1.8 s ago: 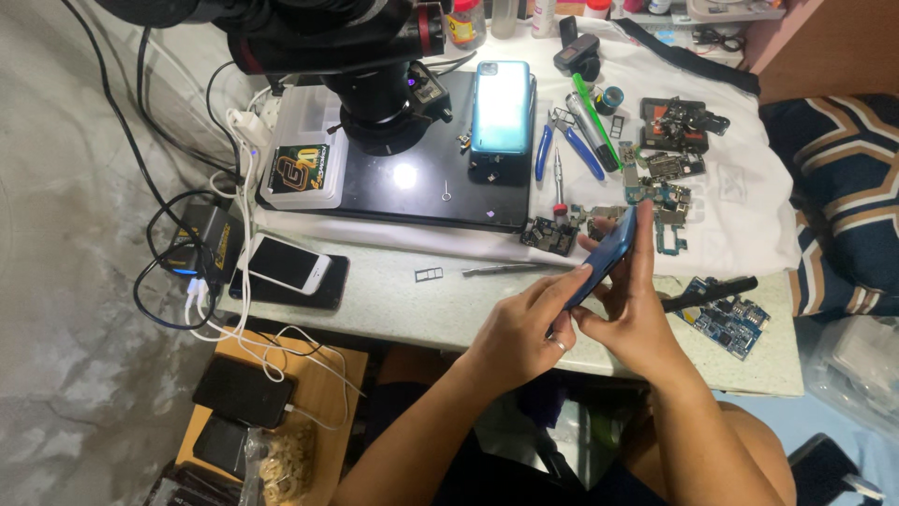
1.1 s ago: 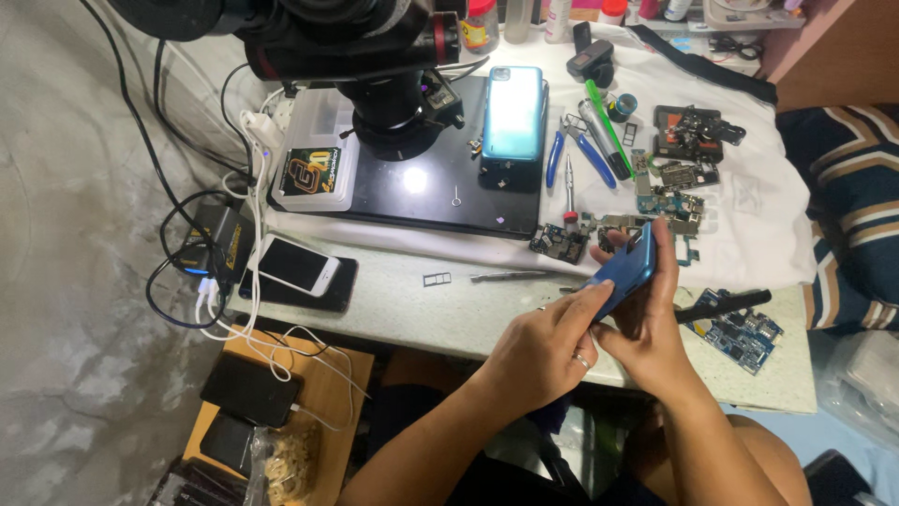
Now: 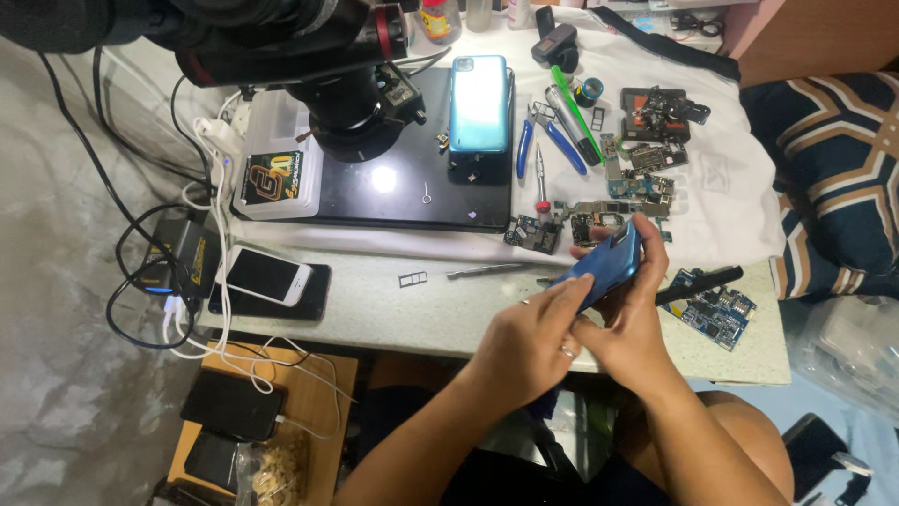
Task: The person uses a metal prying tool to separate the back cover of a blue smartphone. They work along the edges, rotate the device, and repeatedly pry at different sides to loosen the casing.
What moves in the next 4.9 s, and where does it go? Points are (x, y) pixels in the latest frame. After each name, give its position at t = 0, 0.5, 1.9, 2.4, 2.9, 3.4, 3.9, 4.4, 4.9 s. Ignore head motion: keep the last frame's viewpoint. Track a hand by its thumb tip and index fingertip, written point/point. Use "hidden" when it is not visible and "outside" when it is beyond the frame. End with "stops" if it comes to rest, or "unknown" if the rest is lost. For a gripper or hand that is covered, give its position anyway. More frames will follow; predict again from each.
blue smartphone: (601, 270) (570, 280) (547, 275) (559, 276) (558, 277) (559, 281) (563, 283) (572, 283) (574, 285)
left hand: (572, 339)/(583, 276) (559, 313)/(569, 264) (524, 322)/(526, 288) (531, 323)/(543, 286) (531, 325)/(543, 291) (540, 325)/(539, 291) (544, 325)/(545, 295) (547, 327)/(554, 290) (550, 324)/(550, 297)
right hand: (568, 317)/(640, 217) (550, 308)/(604, 230) (536, 322)/(558, 250) (541, 322)/(547, 258) (542, 322)/(550, 259) (543, 317)/(555, 264) (545, 321)/(557, 278) (553, 323)/(562, 277) (555, 326)/(564, 287)

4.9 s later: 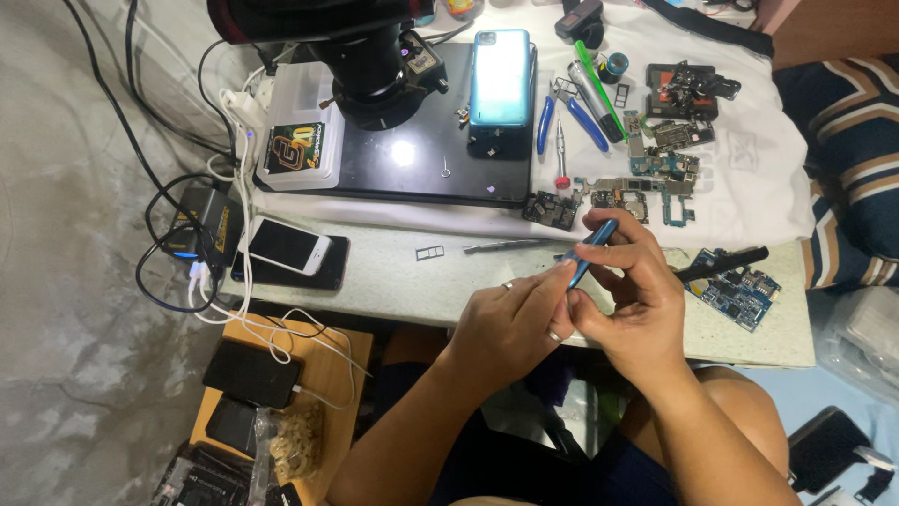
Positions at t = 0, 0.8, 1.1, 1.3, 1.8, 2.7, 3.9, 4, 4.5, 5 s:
blue smartphone: (590, 253) (588, 258) (579, 261) (572, 266) (559, 282) (553, 284) (566, 277) (567, 275) (570, 265) (571, 244)
left hand: (565, 292)/(565, 264) (565, 308)/(565, 277) (554, 310)/(555, 283) (551, 322)/(547, 296) (528, 338)/(533, 308) (522, 335)/(541, 286) (538, 332)/(549, 298) (541, 323)/(550, 292) (555, 314)/(543, 287) (550, 288)/(551, 247)
right hand: (570, 296)/(579, 255) (573, 304)/(580, 268) (565, 310)/(569, 276) (558, 316)/(562, 284) (542, 333)/(543, 303) (540, 334)/(574, 234) (546, 320)/(574, 238) (549, 316)/(578, 233) (550, 304)/(579, 227) (550, 316)/(595, 192)

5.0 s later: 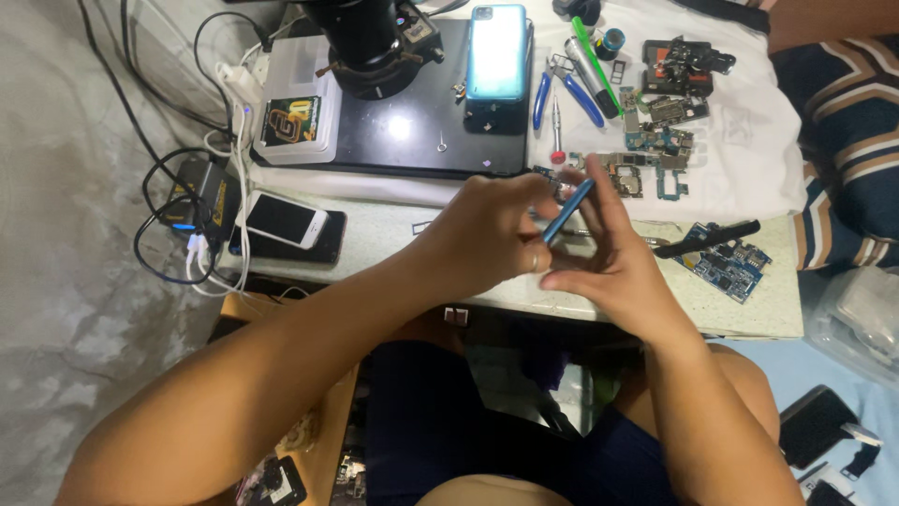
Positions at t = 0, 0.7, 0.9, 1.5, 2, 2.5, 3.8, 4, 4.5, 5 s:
blue smartphone: (566, 212) (627, 200) (627, 196) (626, 199) (622, 200) (598, 194) (603, 201) (620, 206) (615, 228) (751, 218)
left hand: (545, 256)/(546, 215) (546, 240)/(540, 250) (559, 261)/(556, 244) (574, 277)/(571, 236) (578, 286)/(575, 238) (558, 263)/(550, 215) (551, 259)/(542, 238) (557, 270)/(550, 254) (587, 320)/(582, 306) (487, 237)/(485, 228)
right hand: (545, 285)/(591, 161) (700, 160)/(612, 132) (696, 159)/(615, 133) (698, 164)/(613, 132) (694, 166)/(611, 135) (587, 212)/(598, 146) (627, 195)/(674, 128) (635, 200)/(682, 130) (631, 215)/(622, 188) (806, 196)/(734, 197)

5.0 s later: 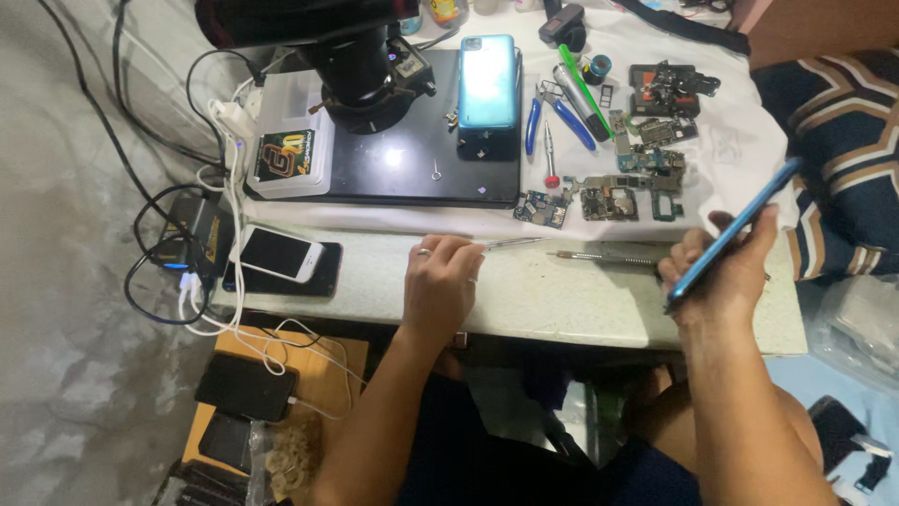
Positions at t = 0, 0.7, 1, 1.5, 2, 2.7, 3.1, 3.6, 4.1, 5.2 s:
blue smartphone: (733, 232) (701, 226) (689, 219) (697, 216) (706, 215) (699, 213) (685, 216) (655, 223) (649, 224) (675, 235)
thin metal prying tool: (503, 243) (509, 243) (539, 266) (561, 288) (577, 304) (607, 313) (570, 311) (567, 308) (507, 276) (563, 357)
left hand: (479, 259)/(477, 251) (506, 259)/(508, 247) (573, 277)/(574, 265) (608, 273)/(591, 267) (616, 278)/(607, 273) (610, 277)/(605, 282) (596, 274)/(590, 281) (583, 266)/(576, 269) (562, 265)/(554, 253) (596, 301)/(591, 306)
right hand: (783, 210)/(715, 213) (730, 206)/(718, 204) (703, 193)/(746, 182) (684, 198)/(767, 183) (683, 198)/(777, 190) (646, 206)/(783, 202) (631, 209)/(763, 201) (608, 216)/(716, 203) (644, 208)/(708, 194) (667, 232)/(742, 211)

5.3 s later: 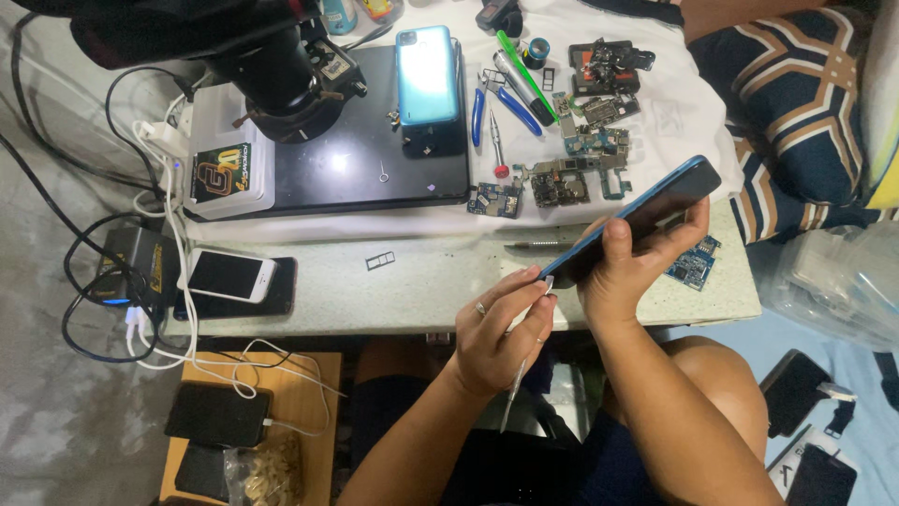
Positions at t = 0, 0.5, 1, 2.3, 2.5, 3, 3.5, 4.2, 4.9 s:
blue smartphone: (631, 222) (641, 228) (620, 225) (626, 214) (633, 218) (631, 222) (628, 225) (614, 208) (625, 213)
thin metal prying tool: (524, 358) (525, 348) (470, 286) (528, 342) (531, 337) (513, 328) (500, 318) (485, 339) (502, 346)
left hand: (552, 295)/(545, 302) (545, 283)/(538, 287) (530, 279)/(520, 278) (540, 278)/(533, 285) (537, 270)/(530, 292) (530, 260)/(520, 283) (528, 257)/(518, 269) (524, 279)/(507, 284) (539, 273)/(528, 282)
right hand: (616, 227)/(690, 194) (588, 243)/(725, 219) (578, 234)/(692, 193) (557, 240)/(642, 205) (562, 240)/(668, 199) (571, 238)/(652, 208) (572, 237)/(669, 210) (604, 212)/(599, 203) (604, 226)/(618, 198)

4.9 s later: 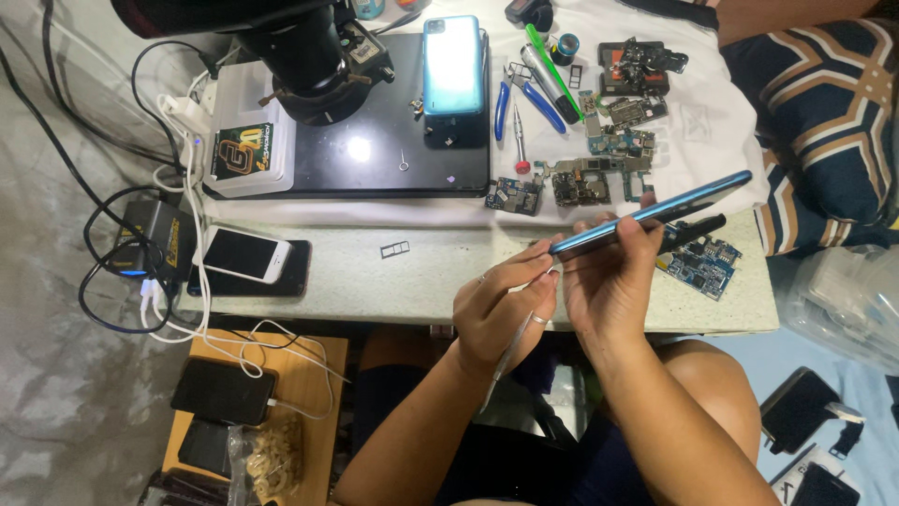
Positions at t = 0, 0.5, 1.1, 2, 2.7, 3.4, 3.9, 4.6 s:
blue smartphone: (649, 215) (669, 219) (668, 224) (545, 236) (361, 187) (348, 139) stops
thin metal prying tool: (515, 340) (484, 314) (527, 338) (466, 253) stops
shiny light blue phone back cover: (452, 65) (452, 65) (452, 65) (452, 65) (452, 65) (452, 65) (452, 65) (442, 26)
left hand: (560, 269)/(549, 277) (551, 289)/(539, 287) (556, 266)/(547, 274) (460, 257)/(443, 235) (338, 205)/(345, 197) (344, 156)/(331, 149) (494, 104)/(469, 70) (462, 74)/(461, 37)
right hand: (628, 226)/(643, 199) (621, 230)/(669, 187) (613, 230)/(687, 198) (542, 245)/(560, 199) (476, 276)/(467, 246) (473, 268)/(461, 249) (472, 270)/(464, 243) (474, 267)/(469, 247)

